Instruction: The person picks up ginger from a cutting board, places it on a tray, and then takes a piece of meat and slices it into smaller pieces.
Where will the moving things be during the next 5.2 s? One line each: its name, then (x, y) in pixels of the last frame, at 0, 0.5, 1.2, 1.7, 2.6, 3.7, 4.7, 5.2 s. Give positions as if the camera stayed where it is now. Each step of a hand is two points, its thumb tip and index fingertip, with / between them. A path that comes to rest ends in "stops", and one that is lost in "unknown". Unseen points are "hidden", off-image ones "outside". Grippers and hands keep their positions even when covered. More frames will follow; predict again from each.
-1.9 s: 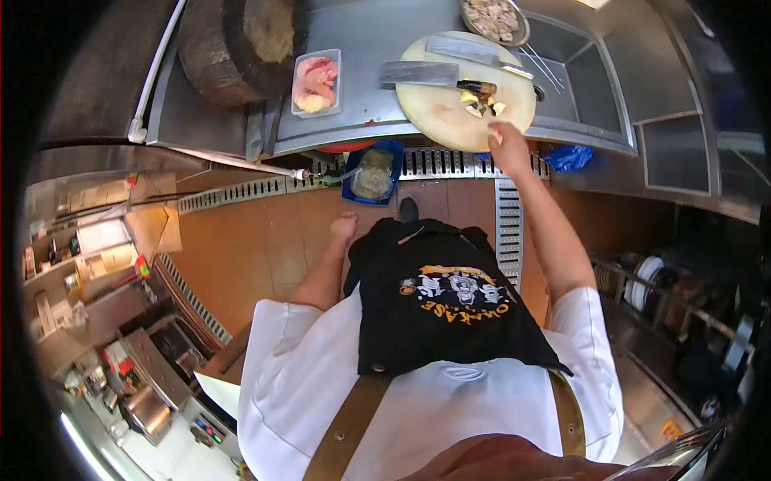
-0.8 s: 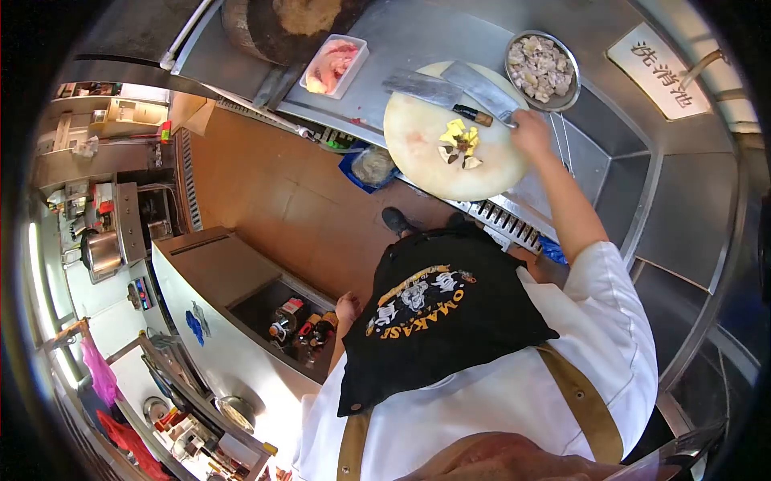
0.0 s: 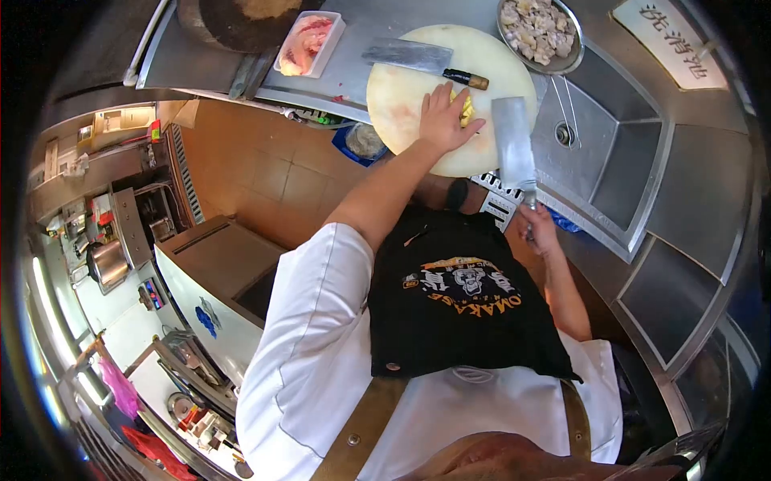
cut ginger pieces: (465, 112) (447, 105) (447, 92) (444, 98) (313, 171) (309, 378) (291, 351) (301, 364)
steel-handled cleaver: (514, 147) (464, 145) (475, 139) (448, 151) (455, 104) hidden hidden hidden
left hand: (480, 122)/(466, 91) (463, 112)/(451, 96) (453, 102)/(448, 86) (452, 98)/(442, 82) (280, 174)/(291, 160) (308, 396)/(299, 391) (292, 369)/(285, 369) (304, 381)/(295, 379)
right hand: (521, 206)/(521, 209) (466, 199)/(468, 200) (486, 199)/(488, 206) (449, 193)/(452, 196) (501, 142)/(511, 132) (175, 377)/(169, 385) (174, 382)/(169, 385) (175, 374)/(170, 377)

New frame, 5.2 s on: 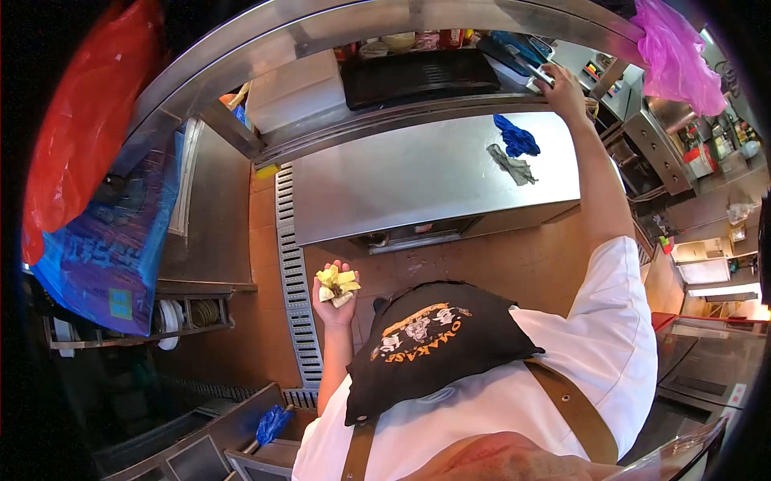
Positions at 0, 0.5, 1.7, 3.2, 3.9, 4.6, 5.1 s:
cut ginger pieces: (336, 284) (337, 291) (324, 282) (459, 179) (449, 178) stops
metal tongs: (530, 69) (444, 57) hidden hidden hidden hidden hidden
small black rectangular tray: hidden hidden (464, 54) (444, 188) stops
left hand: (315, 277)/(326, 266) (316, 286)/(325, 274) (303, 276)/(314, 265) (460, 188)/(460, 183) (468, 219)/(471, 211) (387, 323)/(386, 316) (450, 422)/(450, 420)
right hand: (537, 80)/(545, 66) (481, 63)/(476, 43) (497, 51)/(491, 40) (428, 393)/(434, 393) outside outside outside

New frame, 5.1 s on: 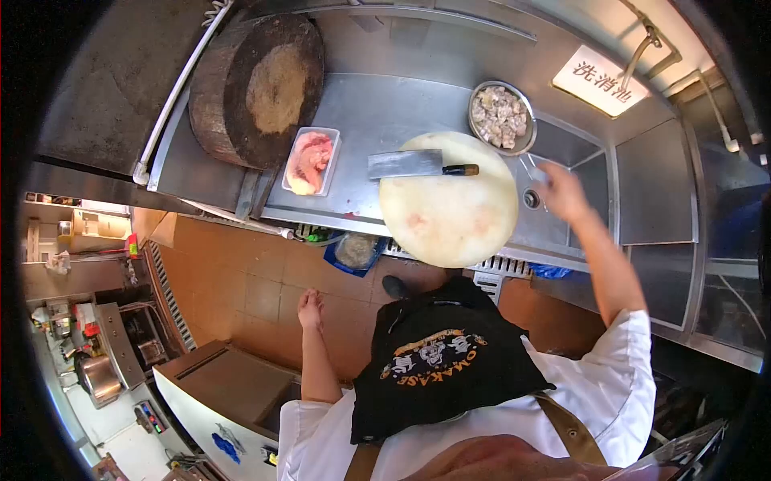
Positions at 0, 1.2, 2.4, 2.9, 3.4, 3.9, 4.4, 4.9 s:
dark-handled cleaver: (412, 164) (417, 170) (474, 186) (478, 177) (472, 177) (466, 181) (494, 191) (484, 209)
slab of raw meat: (310, 162) (310, 154) (340, 172) (427, 197) (418, 195) (421, 197) (418, 176) (423, 199)
left hand: (313, 291)/(315, 290) (322, 171)/(305, 165) (331, 179)/(343, 177) (424, 205)/(416, 208) (394, 204)/(396, 206) (403, 212)/(381, 207) (426, 187)/(416, 184) (420, 209)/(416, 211)
right hand: (538, 186)/(540, 171) (473, 196)/(472, 190) (491, 232)/(489, 215) (505, 217)/(500, 197) (506, 215)/(503, 207) (495, 207)/(495, 214) (517, 221)/(511, 223) (516, 234)/(511, 229)

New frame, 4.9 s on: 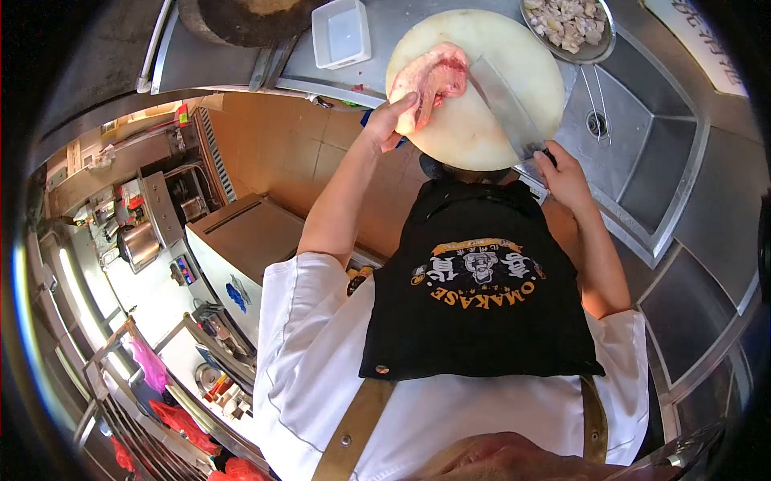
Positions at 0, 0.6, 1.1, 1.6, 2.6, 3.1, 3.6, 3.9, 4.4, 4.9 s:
dark-handled cleaver: (508, 111) (494, 119) (498, 79) (522, 93) (495, 98) (489, 85) (493, 69) (488, 87) (469, 67) (494, 93)
slab of raw meat: (430, 82) (425, 80) (441, 70) (447, 68) (422, 89) stops
left hand: (415, 93)/(421, 94) (410, 90)/(414, 85) (476, 125)/(463, 120) (451, 100)/(467, 71) (466, 100)/(480, 88) stops
right hand: (537, 156)/(536, 147) (529, 163)/(532, 153) (527, 120)/(534, 111) (530, 152)/(533, 136) (532, 157)/(533, 139) (529, 131)/(525, 119) (518, 99)/(514, 91) (527, 135)/(524, 124) (507, 108)/(503, 98) (538, 145)/(534, 130)

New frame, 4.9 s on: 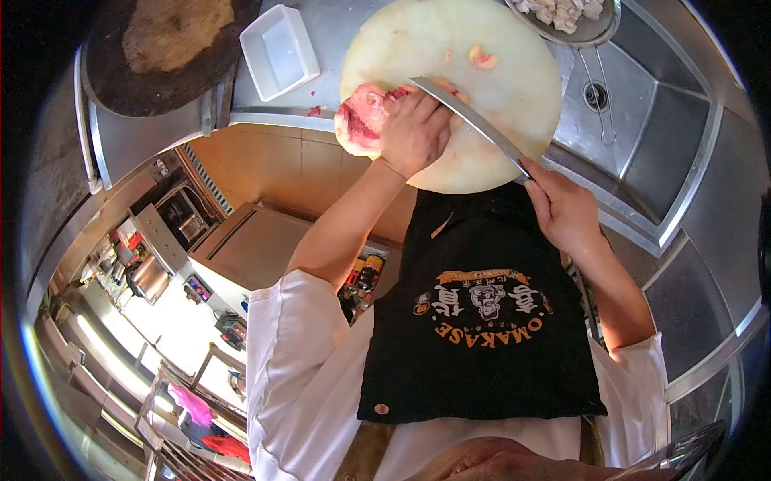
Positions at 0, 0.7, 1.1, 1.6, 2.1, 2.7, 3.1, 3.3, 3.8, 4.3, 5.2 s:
dark-handled cleaver: (472, 118) (412, 50) (463, 115) (438, 83) (467, 123) (441, 90) (449, 110) (456, 113) (432, 83) (461, 122) (452, 87)
right hand: (531, 185)/(525, 162) (461, 88)/(457, 80) (515, 180)/(514, 158) (487, 136)/(483, 121) (517, 191)/(517, 166) (488, 152)/(487, 130) (504, 171)/(503, 149) (506, 179)/(504, 157) (480, 140)/(478, 121) (510, 187)/(509, 165) (491, 137)/(489, 118)

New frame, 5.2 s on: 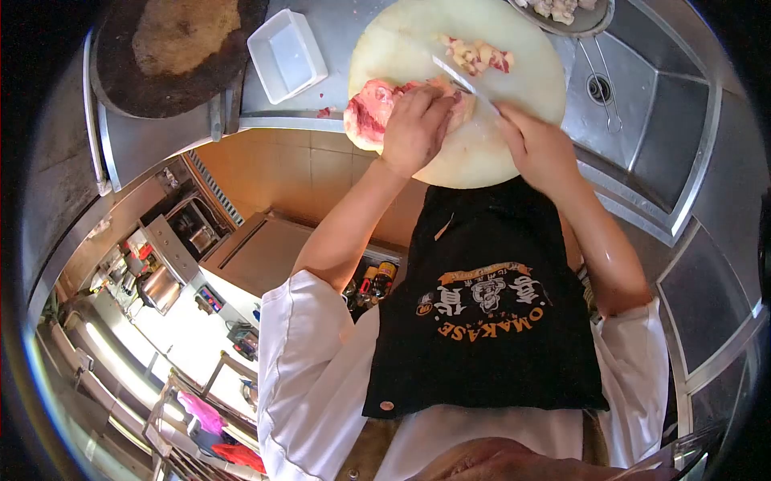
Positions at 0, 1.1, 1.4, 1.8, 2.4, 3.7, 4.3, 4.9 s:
dark-handled cleaver: (458, 77) (412, 54) (460, 108) (446, 94) (451, 59) (424, 48) (431, 88) (451, 93)
right hand: (500, 124)/(497, 106) (459, 87)/(455, 73) (517, 171)/(514, 150) (500, 152)/(498, 132) (497, 108)/(492, 95) (465, 91)/(463, 79) (483, 147)/(482, 128) (495, 140)/(494, 122)

